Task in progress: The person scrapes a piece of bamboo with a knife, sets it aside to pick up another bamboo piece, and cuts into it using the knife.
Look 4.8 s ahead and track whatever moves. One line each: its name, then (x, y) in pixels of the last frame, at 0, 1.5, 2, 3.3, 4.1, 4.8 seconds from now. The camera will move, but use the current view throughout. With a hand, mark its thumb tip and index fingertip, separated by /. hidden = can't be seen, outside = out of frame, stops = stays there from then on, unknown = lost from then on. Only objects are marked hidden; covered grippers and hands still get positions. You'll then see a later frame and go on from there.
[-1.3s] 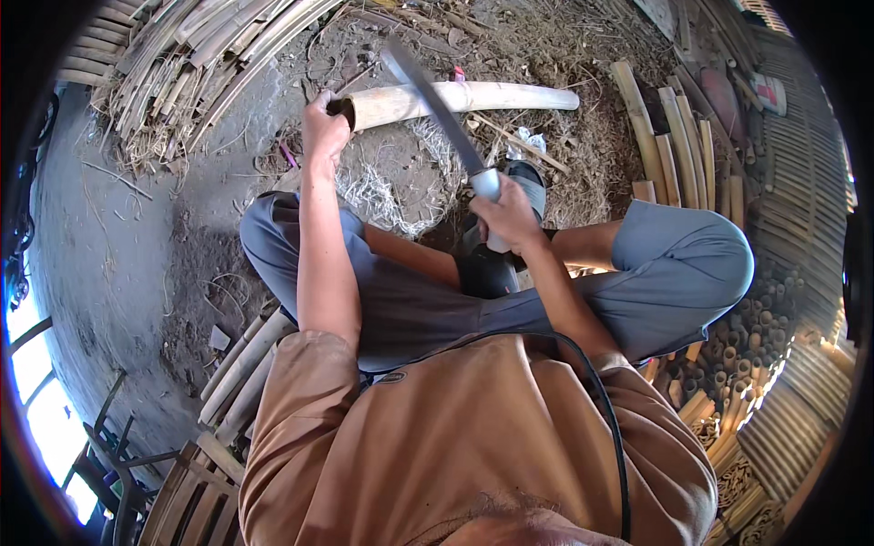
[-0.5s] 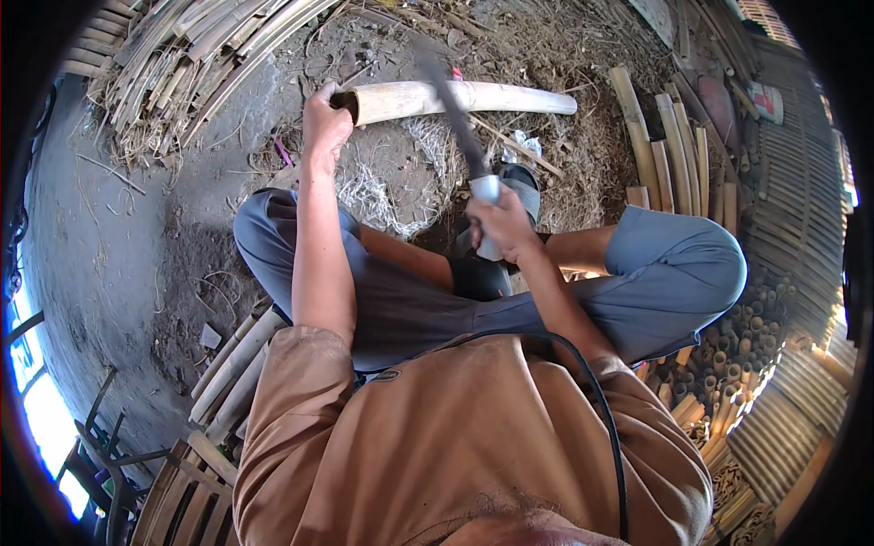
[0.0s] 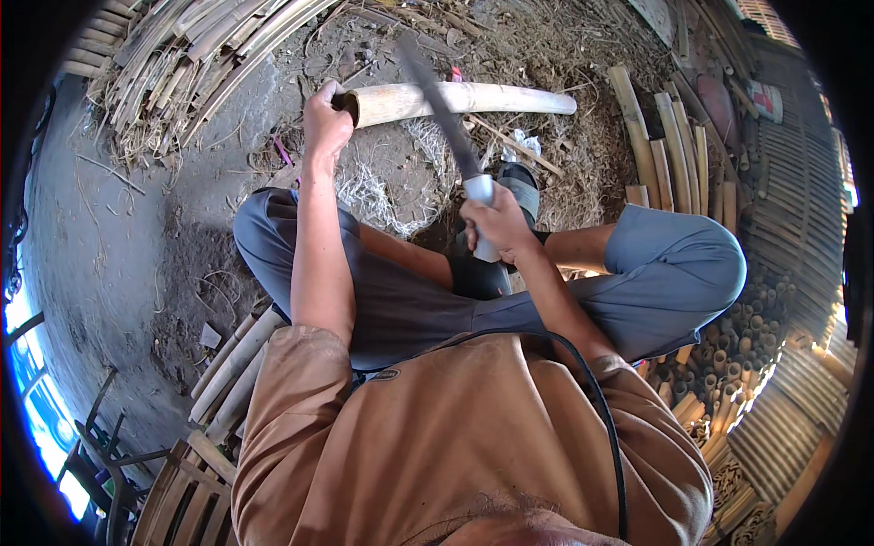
pale hollow bamboo tube: (456, 97) (455, 101) (451, 96) (439, 90) (425, 86) (435, 89)
long knife with white handle: (457, 141) (433, 148) (430, 148) (444, 147) (459, 141) (447, 140)
left hand: (361, 103)/(355, 105) (356, 103)/(352, 102) (337, 107)/(336, 100) (321, 107)/(332, 98) (319, 108)/(336, 94) (324, 111)/(340, 96)

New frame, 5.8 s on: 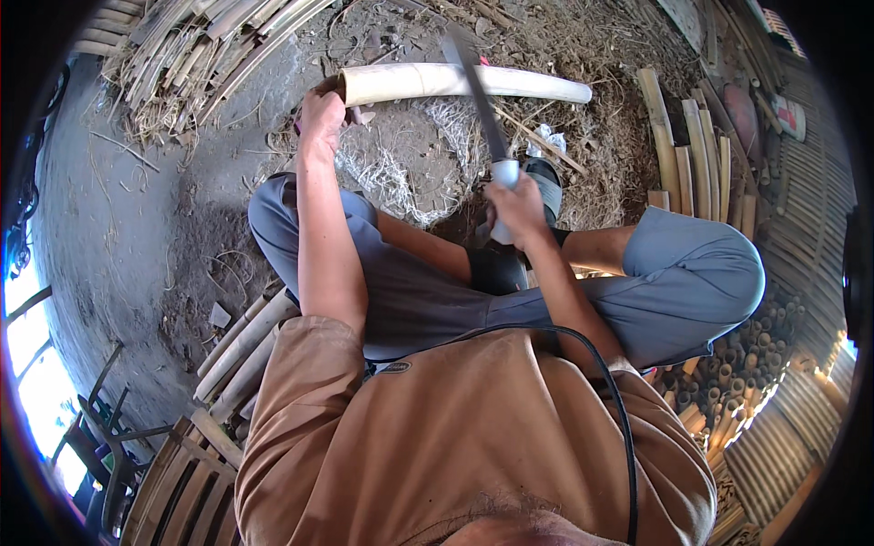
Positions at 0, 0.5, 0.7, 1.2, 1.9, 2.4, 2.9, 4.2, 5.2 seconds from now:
long knife with white handle: (493, 132) (524, 134) (469, 131) (487, 133) (532, 140) (530, 139) (531, 138) (521, 130) (529, 136)
left hand: (348, 93)/(364, 80) (355, 88)/(365, 79) (354, 83)/(365, 77) (351, 82)/(359, 77) (363, 83)/(369, 78) (367, 83)/(370, 77) (371, 86)/(374, 76) (377, 93)/(375, 81) (383, 97)/(382, 84)
right hand: (491, 186)/(494, 188) (504, 178)/(507, 182) (475, 194)/(479, 194) (483, 191)/(489, 192) (507, 181)/(510, 182) stops

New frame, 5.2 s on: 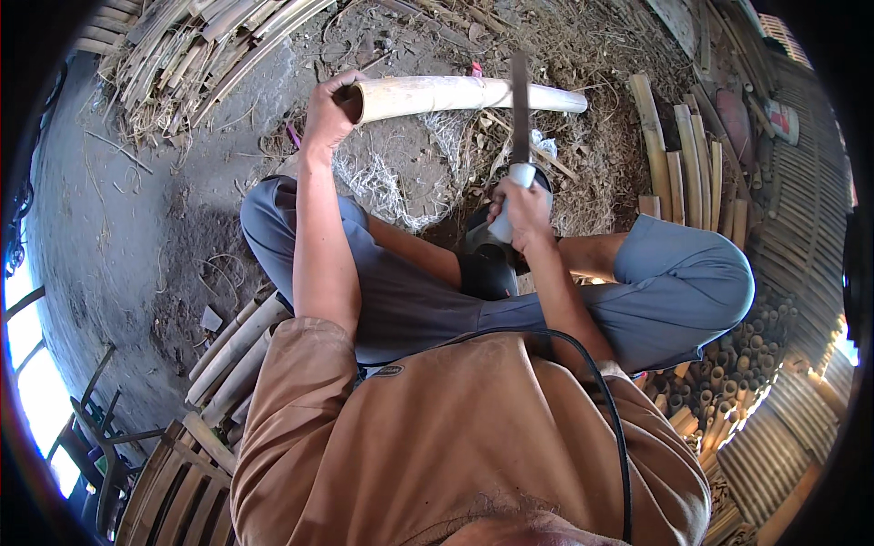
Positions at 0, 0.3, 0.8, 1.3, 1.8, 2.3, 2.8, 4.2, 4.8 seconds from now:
long knife with white handle: (520, 141) (495, 130) (496, 132) (511, 134) (514, 137) (515, 140) (512, 138) (515, 139) (487, 138)
left hand: (374, 102)/(374, 89) (372, 104)/(372, 89) (372, 104)/(372, 91) (374, 100)/(373, 89) (374, 101)/(373, 90) (364, 91)/(367, 84) stops
right hand: (496, 186)/(500, 188) (490, 189)/(493, 190) (489, 189)/(493, 189) (494, 185)/(499, 187) (496, 189)/(498, 190) (496, 188)/(499, 190) (490, 187)/(495, 190) (491, 189)/(497, 189) (477, 196)/(481, 198)

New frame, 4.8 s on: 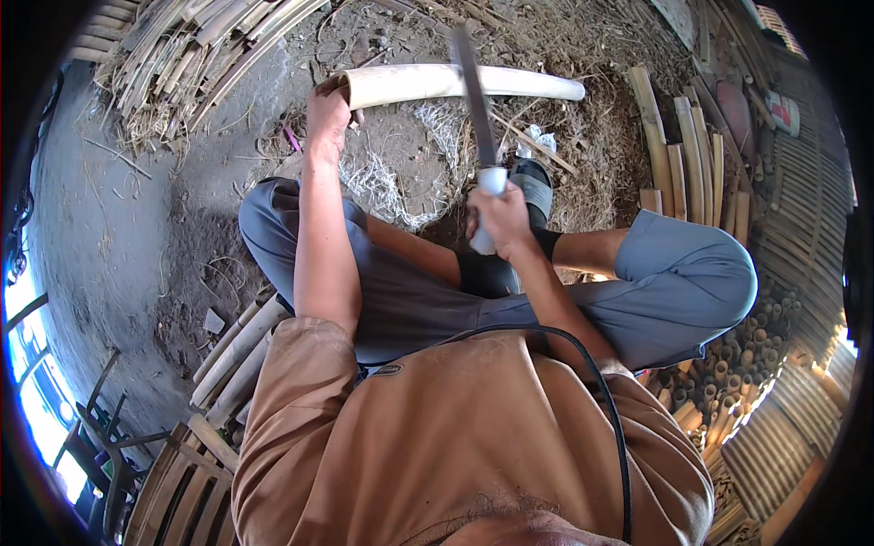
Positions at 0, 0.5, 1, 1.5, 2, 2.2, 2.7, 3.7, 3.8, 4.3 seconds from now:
long knife with white handle: (485, 135) (463, 134) (473, 134) (452, 130) (458, 130) (523, 140) (494, 130) (491, 131) (448, 133) (456, 129)
right hand: (475, 194)/(480, 196) (466, 199)/(470, 200) (471, 194)/(475, 194) (468, 194)/(472, 193) (469, 194)/(473, 193) (494, 182)/(497, 186) (476, 190)/(481, 191) (480, 190)/(484, 193) (462, 196)/(465, 196) (465, 195)/(472, 194)

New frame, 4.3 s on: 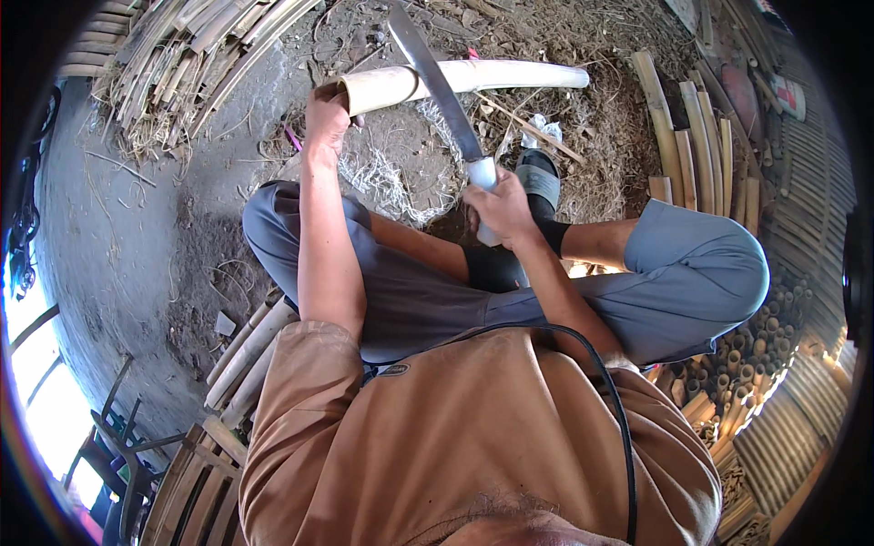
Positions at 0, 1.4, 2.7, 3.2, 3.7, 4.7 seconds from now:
long knife with white handle: (457, 123) (474, 122) (459, 125) (460, 124) (461, 124) (505, 119)
right hand: (470, 189)/(477, 188) (481, 186)/(487, 188) (474, 190)/(478, 193) (472, 188)/(477, 190) (474, 185)/(478, 186) (495, 179)/(501, 181)

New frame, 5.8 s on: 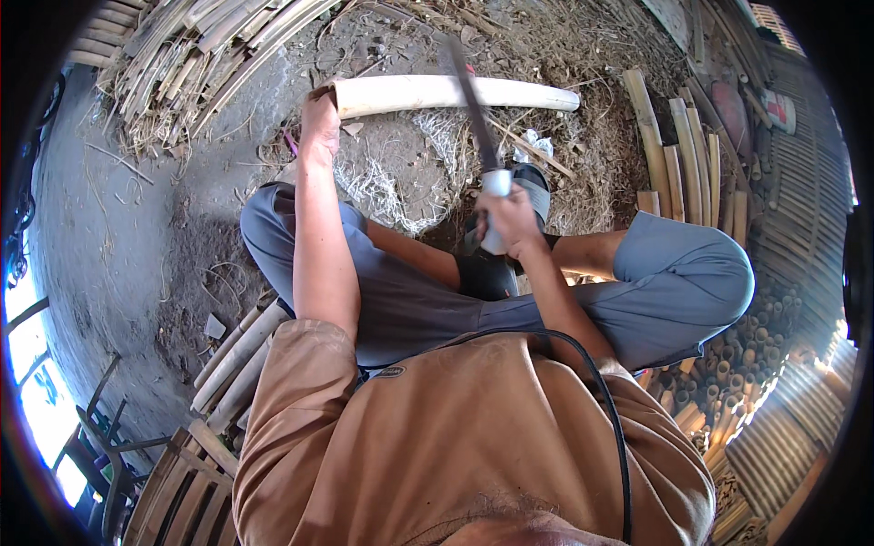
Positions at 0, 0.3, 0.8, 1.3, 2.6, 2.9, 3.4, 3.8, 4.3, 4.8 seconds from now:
long knife with white handle: (485, 141) (483, 136) (481, 136) (475, 135) (458, 136) (470, 139) (487, 141) (493, 134) (469, 139) (458, 142)

